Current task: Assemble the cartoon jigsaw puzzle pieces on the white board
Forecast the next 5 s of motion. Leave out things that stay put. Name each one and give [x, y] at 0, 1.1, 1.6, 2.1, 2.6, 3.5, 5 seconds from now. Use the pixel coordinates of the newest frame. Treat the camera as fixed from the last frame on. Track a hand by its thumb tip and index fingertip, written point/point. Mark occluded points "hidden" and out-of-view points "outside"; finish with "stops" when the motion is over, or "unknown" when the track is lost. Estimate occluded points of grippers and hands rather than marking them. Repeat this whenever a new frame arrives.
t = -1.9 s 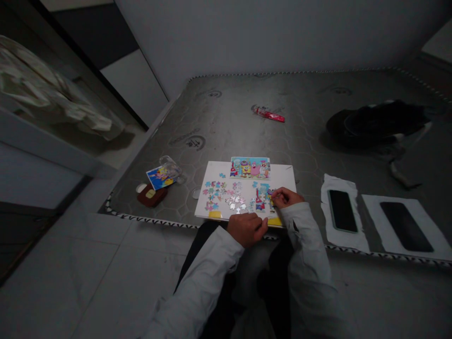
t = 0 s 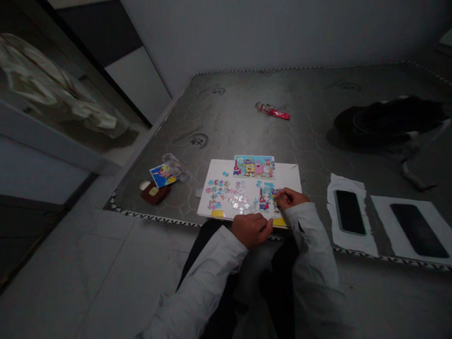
small light-blue jigsaw piece: hidden hidden hidden hidden [255, 201] [256, 200] [267, 202]
left hand: [270, 220]/[263, 229] [269, 219]/[262, 228] [268, 218]/[261, 228] [257, 205]/[253, 197] [254, 203]/[253, 198] [253, 203]/[254, 199] [263, 211]/[268, 206]

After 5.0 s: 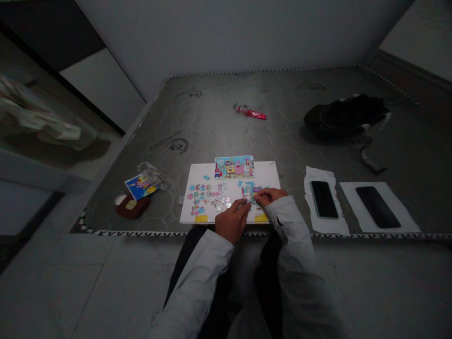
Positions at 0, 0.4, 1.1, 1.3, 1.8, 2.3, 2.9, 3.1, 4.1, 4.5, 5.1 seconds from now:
right hand: [253, 197]/[257, 199] [254, 198]/[257, 199] [254, 204]/[254, 196] [254, 205]/[254, 198] [251, 193]/[253, 193] [249, 192]/[251, 192] [249, 191]/[251, 192] [248, 191]/[251, 192] [249, 190]/[250, 192] [249, 191]/[253, 193] [252, 193]/[254, 191]

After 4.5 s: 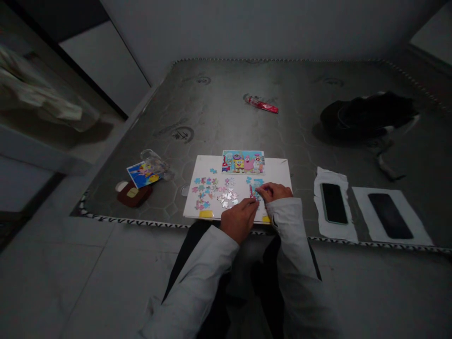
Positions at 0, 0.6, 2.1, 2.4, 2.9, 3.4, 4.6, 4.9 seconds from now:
left hand: [255, 209]/[259, 204] [257, 206]/[259, 205] [255, 206]/[258, 197] [254, 207]/[258, 198] [251, 207]/[255, 202] [251, 206]/[255, 200] [253, 205]/[255, 195] [253, 206]/[255, 196]
right hand: [256, 189]/[260, 191] [260, 191]/[262, 189] [261, 192]/[262, 190] [260, 193]/[262, 190] [257, 194]/[260, 191] [259, 190]/[262, 190] [262, 189]/[258, 184] [281, 182]/[281, 179]

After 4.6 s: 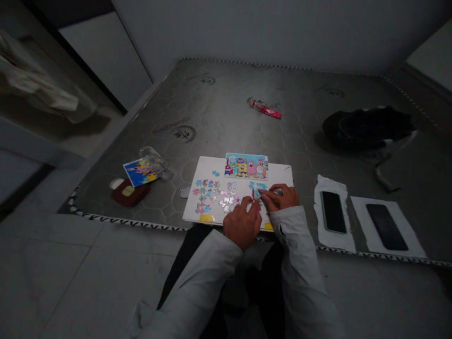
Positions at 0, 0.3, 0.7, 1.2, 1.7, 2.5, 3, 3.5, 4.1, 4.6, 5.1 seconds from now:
left hand: [255, 211]/[257, 200] [255, 211]/[257, 201] [256, 211]/[259, 204] [256, 213]/[260, 206] [257, 214]/[261, 209] [263, 230]/[267, 229] [259, 227]/[263, 226] [263, 234]/[266, 232] [265, 232]/[267, 231] [271, 243]/[274, 238] [258, 222]/[264, 215]
right hand: [264, 195]/[260, 189] [284, 189]/[284, 185] [288, 193]/[291, 189] [284, 195]/[287, 192] [285, 193]/[286, 191] [258, 194]/[256, 194] [263, 189]/[264, 187] [288, 190]/[289, 188] [273, 195]/[275, 194] stops

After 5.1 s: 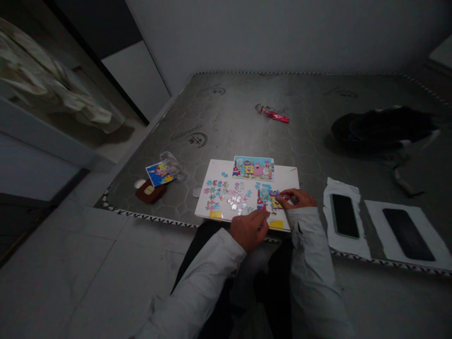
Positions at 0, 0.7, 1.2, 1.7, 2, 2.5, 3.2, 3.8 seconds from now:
left hand: [263, 220]/[270, 214] [251, 213]/[247, 206] [248, 212]/[248, 208] [247, 211]/[247, 206] [246, 208]/[247, 204] [247, 207]/[249, 198] [244, 205]/[248, 195] [250, 209]/[252, 196]
right hand: [277, 194]/[280, 194] [284, 191]/[285, 193] stops

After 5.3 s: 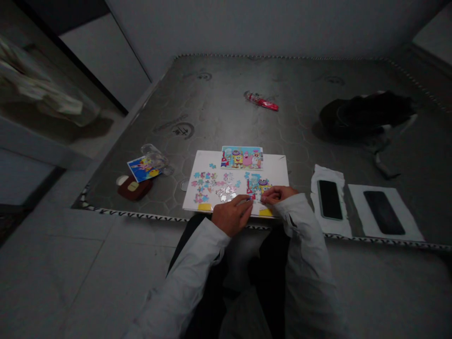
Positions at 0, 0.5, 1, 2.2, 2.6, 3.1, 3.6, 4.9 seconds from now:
small pale multicolored jigsaw piece: [257, 200] [259, 200] [257, 200] [266, 192] [269, 189] [263, 199] stops
right hand: [261, 197]/[263, 196] [260, 203]/[260, 197] [258, 203]/[257, 198] [265, 191]/[267, 188] [266, 186]/[270, 185] [266, 197]/[268, 190] [265, 202]/[265, 196] [263, 203]/[264, 198]

